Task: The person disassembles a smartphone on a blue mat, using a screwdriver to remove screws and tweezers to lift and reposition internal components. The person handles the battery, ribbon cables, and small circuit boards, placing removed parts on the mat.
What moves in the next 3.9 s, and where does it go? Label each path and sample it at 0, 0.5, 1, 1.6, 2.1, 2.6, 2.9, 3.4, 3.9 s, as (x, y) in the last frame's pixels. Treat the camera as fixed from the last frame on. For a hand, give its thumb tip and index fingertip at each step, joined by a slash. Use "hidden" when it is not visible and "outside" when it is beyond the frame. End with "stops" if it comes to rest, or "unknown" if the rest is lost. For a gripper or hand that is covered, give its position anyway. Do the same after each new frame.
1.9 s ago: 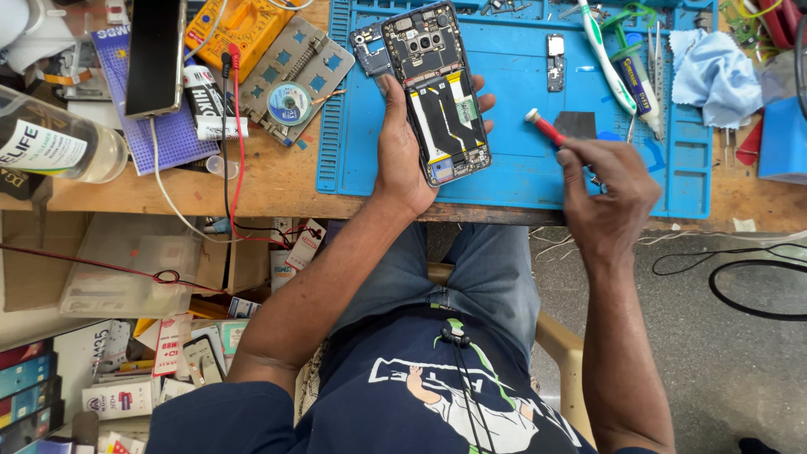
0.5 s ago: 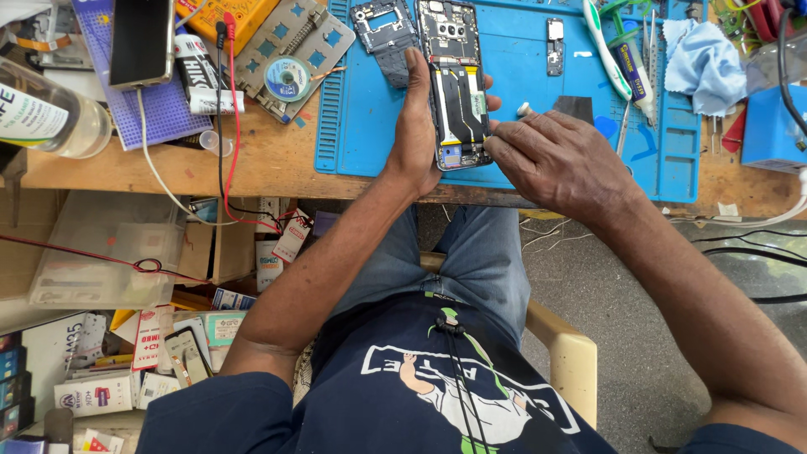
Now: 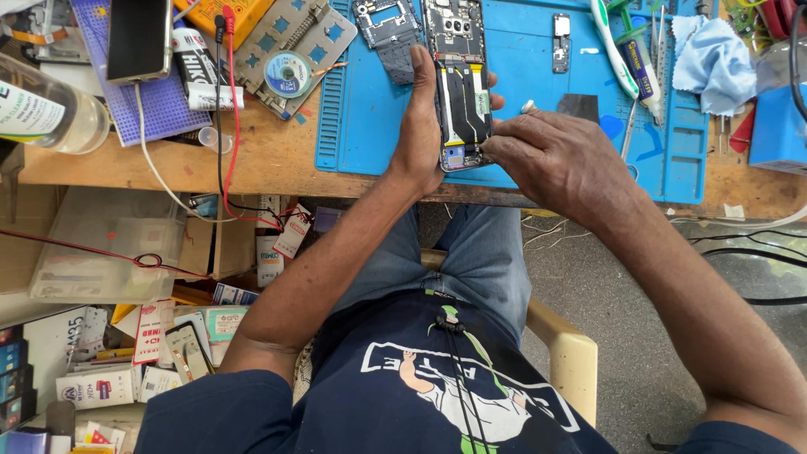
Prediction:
opened smartphone: (459, 82) (451, 81) (454, 80) (456, 82) (461, 82) (458, 82) (457, 82) (438, 71) (433, 67)
left hand: (410, 58)/(487, 73) (407, 59)/(478, 69) (405, 58)/(475, 60) (405, 57)/(480, 63) (406, 58)/(484, 63) (405, 59)/(483, 61) (406, 57)/(487, 72) (383, 70)/(460, 41) (386, 96)/(452, 48)
right hand: (498, 158)/(490, 145) (492, 162)/(484, 143) (497, 145)/(493, 132) (489, 159)/(491, 139) (492, 140)/(496, 125) (513, 139)/(521, 125) (496, 154)/(506, 141) (482, 148)/(507, 117) (465, 133)/(496, 106)

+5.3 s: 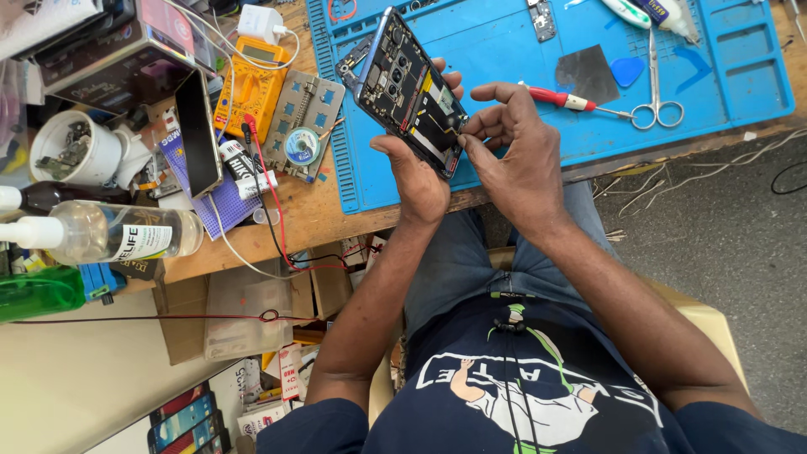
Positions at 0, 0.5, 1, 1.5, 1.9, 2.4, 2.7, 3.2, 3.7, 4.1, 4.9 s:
opened smartphone: (411, 98) (401, 97) (399, 99) (412, 101) (427, 99) (432, 98) (437, 93) (438, 90) (440, 92) (440, 93) (453, 92)
black ribbon cable: (435, 117) (425, 113) (425, 112) (436, 114) (448, 115) (451, 110) (456, 106) (456, 102) (458, 101) (459, 105) hidden
left hand: (374, 145)/(419, 76) (347, 130)/(405, 66) (339, 120)/(396, 59) (345, 114)/(418, 65) (355, 107)/(437, 64) (366, 94)/(448, 64) (372, 92)/(451, 61) (379, 88)/(455, 61) (377, 89)/(454, 60) (379, 88)/(456, 60) (395, 85)/(476, 72)
right hand: (463, 138)/(478, 96) (476, 149)/(480, 106) (478, 162)/(462, 139) (491, 127)/(494, 111) (491, 142)/(474, 129) (505, 151)/(465, 139) (502, 147)/(467, 132) (494, 146)/(457, 131) (490, 142)/(463, 122) (489, 136)/(469, 117) (495, 121)/(460, 89)

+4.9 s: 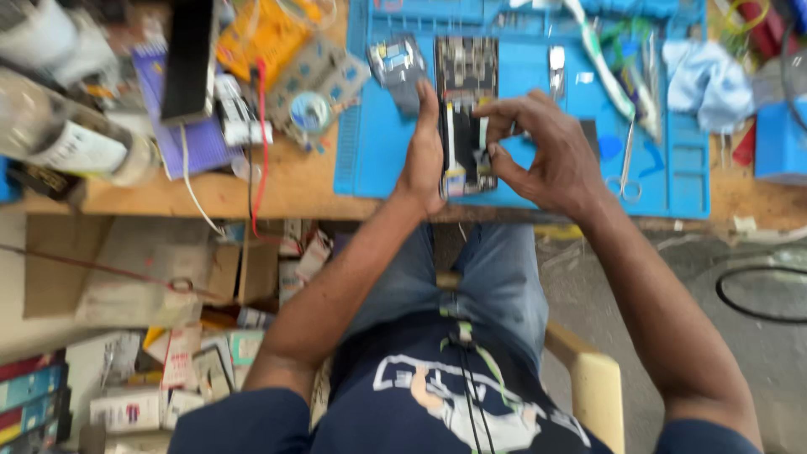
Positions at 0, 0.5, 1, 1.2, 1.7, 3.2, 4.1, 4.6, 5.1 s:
black ribbon cable: hidden hidden hidden hidden (485, 143) (516, 157) stops
left hand: (418, 87)/(490, 104) (491, 148)/(495, 111) (422, 93)/(487, 103) (424, 96)/(493, 109) (413, 88)/(487, 94) (407, 89)/(494, 90) (425, 100)/(487, 103) (420, 97)/(493, 109) (415, 96)/(498, 100)
right hand: (497, 151)/(481, 112) (506, 113)/(512, 79) (484, 113)/(475, 72) (481, 115)/(472, 68) (494, 120)/(483, 60) (546, 146)/(545, 120) (475, 119)/(470, 64) (465, 118)/(456, 50) (512, 185)/(529, 126)

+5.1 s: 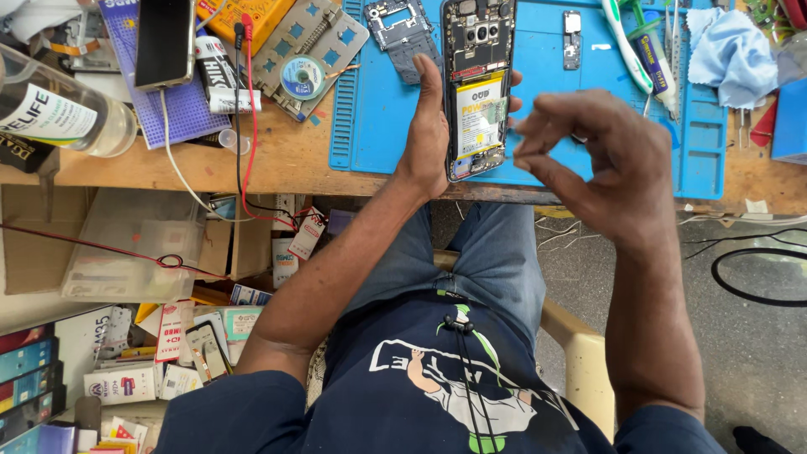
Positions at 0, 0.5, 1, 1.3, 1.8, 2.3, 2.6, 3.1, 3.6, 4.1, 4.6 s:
opened smartphone: (478, 88) (457, 83) (449, 79) (448, 78) (447, 80) (437, 80) (431, 81) (430, 86) (443, 82) stops
red and white screwdriver: (556, 114) (556, 114) (556, 114) (560, 116) (636, 97) (587, 96) (531, 128) stops
metal tweezers: (672, 35) (672, 35) (672, 35) (672, 35) (672, 35) (672, 35) (672, 35) (672, 35) (659, 91) (644, 154) (556, 189)
left hand: (417, 63)/(507, 69) (395, 56)/(486, 49) (387, 58)/(473, 43) (383, 58)/(469, 39) (401, 53)/(467, 45) (396, 50)/(466, 48) (390, 55)/(448, 46) (398, 55)/(451, 47) (410, 55)/(467, 53) (414, 53)/(476, 50) (412, 52)/(477, 51)
right hand: (520, 163)/(544, 97) (529, 146)/(535, 126) (540, 147)/(549, 127) (568, 136)/(571, 105) (603, 111)/(655, 79) (586, 125)/(610, 75) (693, 102)/(697, 82) (684, 103)/(690, 80) (751, 12)/outside (636, 158)/(622, 138) (518, 179)/(527, 161)

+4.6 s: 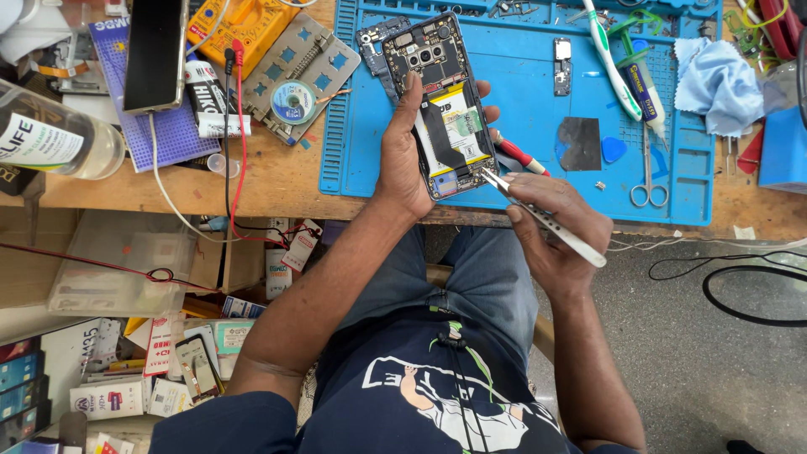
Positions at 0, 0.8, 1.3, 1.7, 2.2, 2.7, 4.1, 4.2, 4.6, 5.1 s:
opened smartphone: (440, 107) (439, 104) (445, 108) (457, 115) (460, 115) (460, 117) (447, 109) (447, 109) (435, 104) (458, 209)
metal tweezers: (545, 219) (561, 221) (573, 189) (579, 190) (580, 165) (575, 165) (583, 212) (572, 219) (556, 205) (592, 158)
left hand: (404, 78)/(468, 77) (405, 78)/(465, 73) (407, 79)/(470, 79) (406, 78)/(489, 91) (402, 76)/(499, 105) (402, 72)/(502, 105) (388, 78)/(475, 77) (388, 80)/(473, 78) (363, 119)/(444, 65) (401, 150)/(479, 168)
right hand: (509, 204)/(518, 186) (517, 209)/(533, 186) (535, 185)/(553, 166) (537, 193)/(548, 174) (544, 172)/(554, 165) (547, 168)/(555, 159) (551, 201)/(553, 185) (543, 204)/(546, 185) (520, 187)/(548, 150) (535, 171)/(549, 126)

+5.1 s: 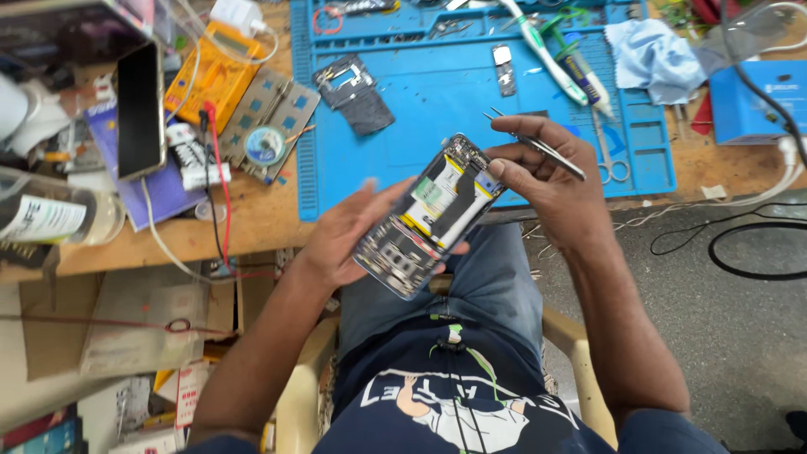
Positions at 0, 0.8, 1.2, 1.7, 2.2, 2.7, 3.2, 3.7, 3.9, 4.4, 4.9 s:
opened smartphone: (430, 216) (446, 225) (441, 224) (443, 223) (441, 225) (437, 226) (438, 227) (438, 227) (438, 226) (448, 227) (448, 226)
metal tweezers: (540, 148) (531, 149) (501, 167) (519, 172) (513, 172) (513, 176) (512, 182) (516, 186) (516, 185) (546, 184) (552, 191)
left hand: (362, 171)/(442, 175) (449, 182)/(458, 185) (449, 179)/(465, 179) (449, 178)/(462, 183) (447, 179)/(469, 176) (446, 174)/(470, 174) (445, 182)/(466, 177) (447, 184)/(469, 176) (444, 178)/(468, 173) stops
right hand: (496, 169)/(502, 125) (483, 170)/(496, 137) (483, 183)/(467, 166) (487, 178)/(482, 165) (490, 180)/(480, 167) (484, 182)/(479, 170) (481, 182)/(480, 175) (481, 182)/(486, 181) (481, 183)/(487, 183) (528, 199)/(516, 158) (517, 186)/(526, 162)

